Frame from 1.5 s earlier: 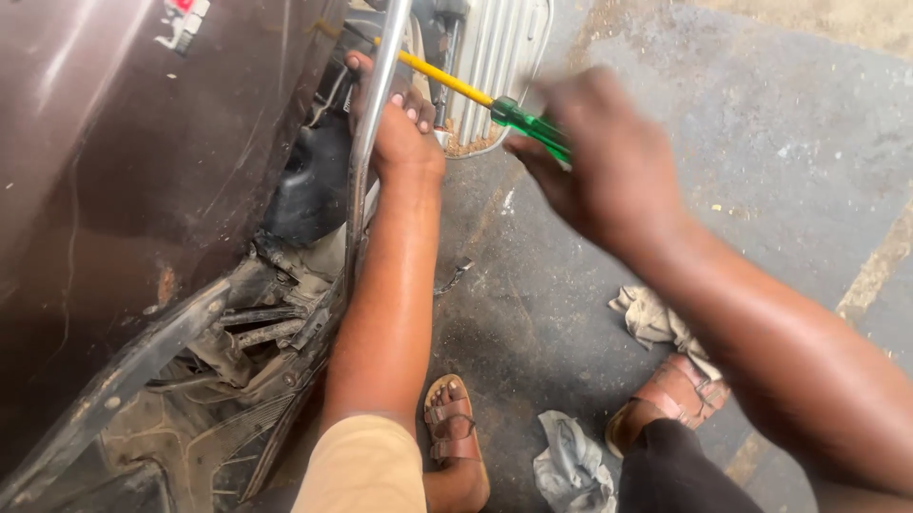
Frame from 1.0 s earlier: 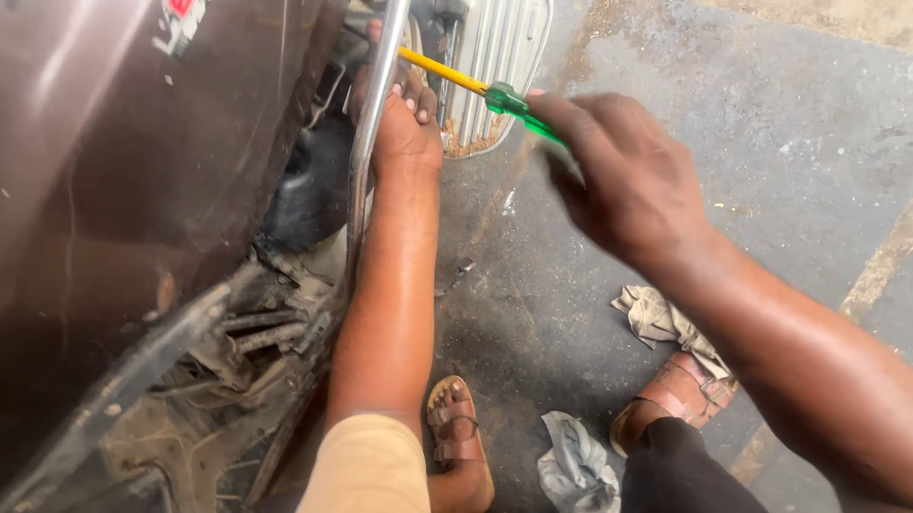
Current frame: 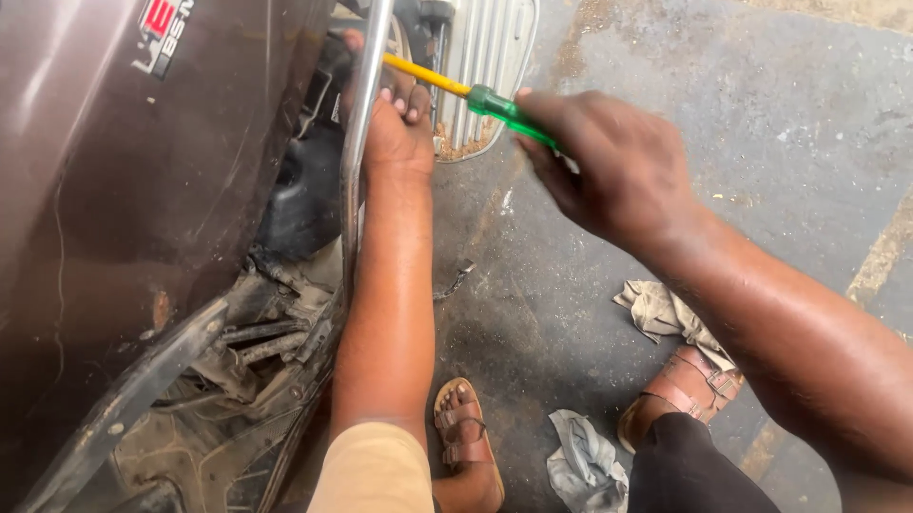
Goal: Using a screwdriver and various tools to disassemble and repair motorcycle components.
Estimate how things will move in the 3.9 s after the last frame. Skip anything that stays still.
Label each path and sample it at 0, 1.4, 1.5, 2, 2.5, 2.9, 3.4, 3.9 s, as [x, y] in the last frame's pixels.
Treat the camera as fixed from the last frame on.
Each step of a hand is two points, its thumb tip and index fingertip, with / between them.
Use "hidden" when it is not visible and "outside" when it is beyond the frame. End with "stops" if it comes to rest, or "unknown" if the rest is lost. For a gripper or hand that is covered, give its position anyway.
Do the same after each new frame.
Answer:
yellow screwdriver with green handle: [454, 87] [455, 87] [444, 103] [445, 94] [449, 66] [439, 68] [435, 57] [453, 35]
left hand: [340, 49]/[378, 92] [351, 50]/[385, 95] [347, 48]/[381, 97] [337, 43]/[375, 81] [368, 309]/[370, 289] [332, 223]/[310, 269] [334, 215]/[304, 213] [329, 233]/[313, 220]
right hand: [516, 135]/[532, 108] [488, 91]/[504, 125] [474, 91]/[488, 142] [480, 75]/[491, 121] [490, 81]/[504, 81] [492, 95]/[481, 59] [491, 80]/[471, 47] [484, 45]/[495, 39]

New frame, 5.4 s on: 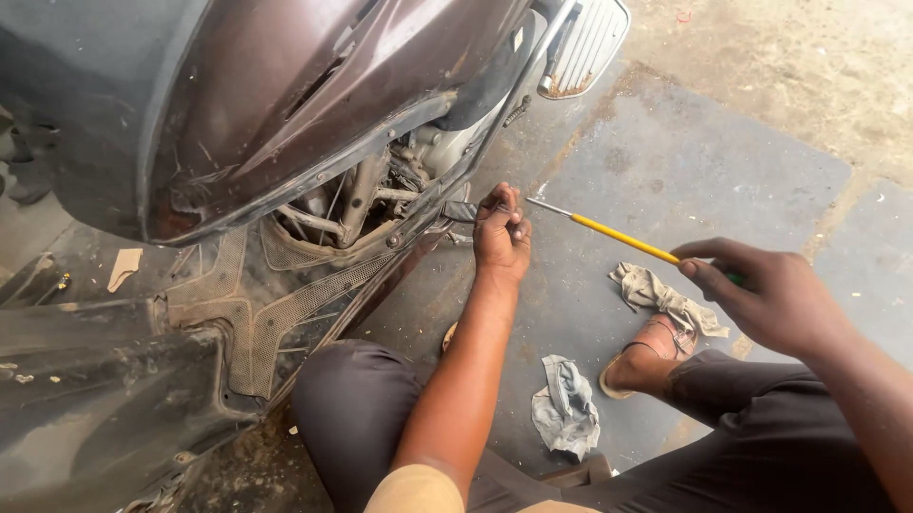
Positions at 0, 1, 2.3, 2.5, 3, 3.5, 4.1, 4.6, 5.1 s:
yellow screwdriver with green handle: [642, 247] [635, 253] [562, 133] [562, 133] [558, 136] [560, 141] [559, 145] [548, 144] [559, 143]
left hand: [506, 191]/[503, 188] [504, 194]/[519, 196] [471, 101]/[466, 106] [473, 100]/[459, 101] [469, 112]/[457, 109] [463, 112]/[449, 118] [462, 116]/[447, 126] [514, 123]/[517, 142] [553, 123]/[557, 141]
right hand: [680, 270]/[683, 261] [674, 276]/[669, 266] [582, 162]/[579, 151] [583, 160]/[580, 147] [576, 149]/[580, 149] [571, 172]/[589, 157] [583, 159]/[595, 176] [581, 143]/[588, 160] [588, 152]/[593, 160]

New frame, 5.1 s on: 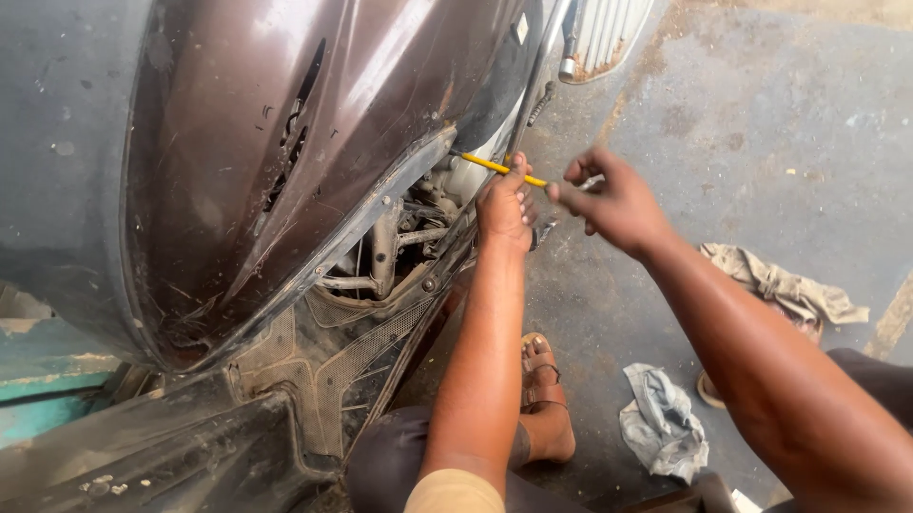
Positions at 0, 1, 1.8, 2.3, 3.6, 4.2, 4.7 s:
yellow screwdriver with green handle: [525, 178] [521, 180] [516, 183] [520, 187] [517, 185] [507, 170] [751, 196]
left hand: [515, 154]/[528, 170] [500, 166]/[522, 169] [498, 167]/[514, 172] [504, 170]/[520, 178] [505, 174]/[525, 178] [530, 212]/[541, 204] [624, 238]/[624, 233]
right hand: [555, 189]/[570, 191] [555, 213]/[559, 185] [553, 183]/[562, 192] [541, 207]/[554, 191] [532, 204]/[550, 194] [537, 170]/[541, 181] [794, 216]/[792, 214]

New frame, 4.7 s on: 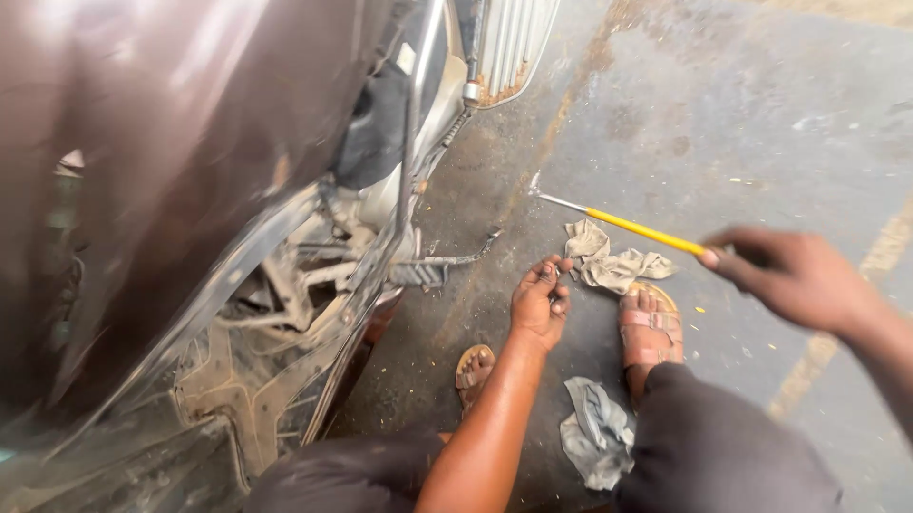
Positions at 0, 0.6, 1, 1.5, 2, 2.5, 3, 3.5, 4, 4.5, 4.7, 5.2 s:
yellow screwdriver with green handle: [659, 237] [632, 253] [631, 260] [516, 129] [496, 122] [501, 135] [500, 133] [471, 114] [450, 90] [432, 88] [423, 103] [435, 105]
left hand: [551, 266]/[554, 261] [521, 206]/[528, 200] [485, 192]/[496, 194] [358, 93]/[374, 99] [349, 109]/[358, 106] [355, 104]/[372, 106] [352, 102]/[370, 110] [341, 108]/[348, 112] [362, 102]/[346, 107] [387, 127]/[382, 128] [410, 115]/[444, 115] [402, 101]/[432, 92]
right hand: [696, 265]/[707, 255] [689, 287]/[685, 255] [684, 291]/[685, 260] [562, 154]/[557, 129] [547, 150]/[539, 125] [559, 167]/[551, 139] [551, 166]/[544, 139] [509, 158]/[502, 130] [489, 135]/[474, 99] [474, 119]/[471, 108] [455, 115]/[458, 99] [483, 142]/[492, 114]

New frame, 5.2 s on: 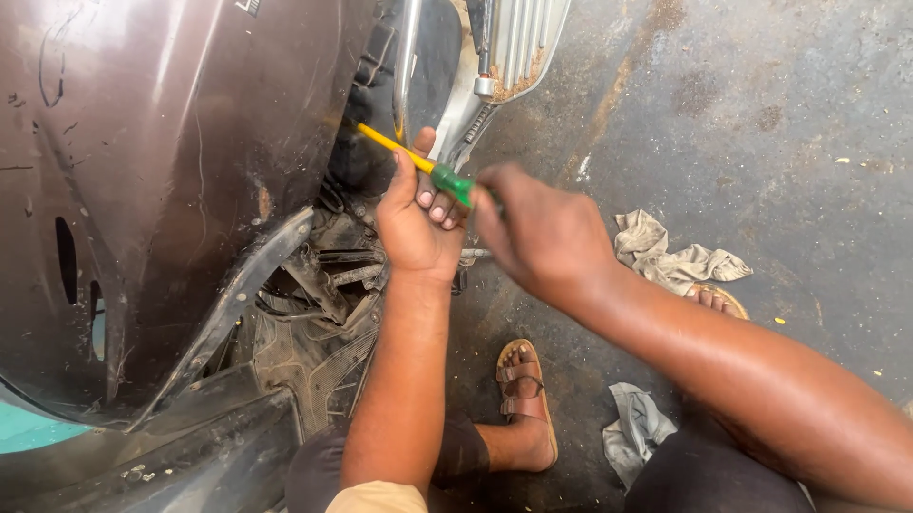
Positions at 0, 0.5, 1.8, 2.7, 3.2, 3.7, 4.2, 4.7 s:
yellow screwdriver with green handle: [422, 164] [419, 157] [422, 164] [431, 166] [438, 172] stops
left hand: [394, 154]/[428, 137] [396, 153]/[428, 138] [396, 157]/[430, 148] [413, 160]/[446, 160] [421, 170]/[456, 166] [422, 163]/[458, 159] stops
right hand: [470, 211]/[477, 180] [473, 176]/[504, 190] [468, 202]/[463, 166] [478, 212]/[476, 178] [479, 196]/[482, 176] [492, 172]/[509, 188] [478, 189]/[473, 214] [478, 167]/[476, 212]

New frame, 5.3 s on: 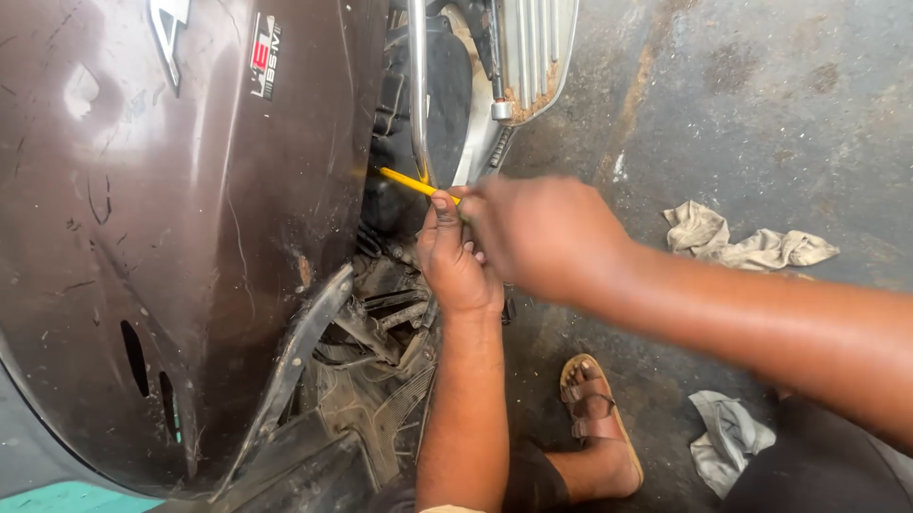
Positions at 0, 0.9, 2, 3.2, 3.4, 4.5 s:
yellow screwdriver with green handle: [439, 195] [434, 192] [434, 188] [519, 93] [482, 94] [471, 95]
left hand: [432, 198]/[468, 194] [422, 202]/[456, 188] [416, 222]/[437, 192] [406, 195]/[348, 203] [409, 197]/[355, 205] [402, 204]/[364, 207]
right hand: [484, 212]/[507, 230] [452, 190]/[481, 213] [449, 212]/[495, 207] [565, 123]/[555, 94] [530, 127]/[516, 101] [519, 128]/[509, 98]

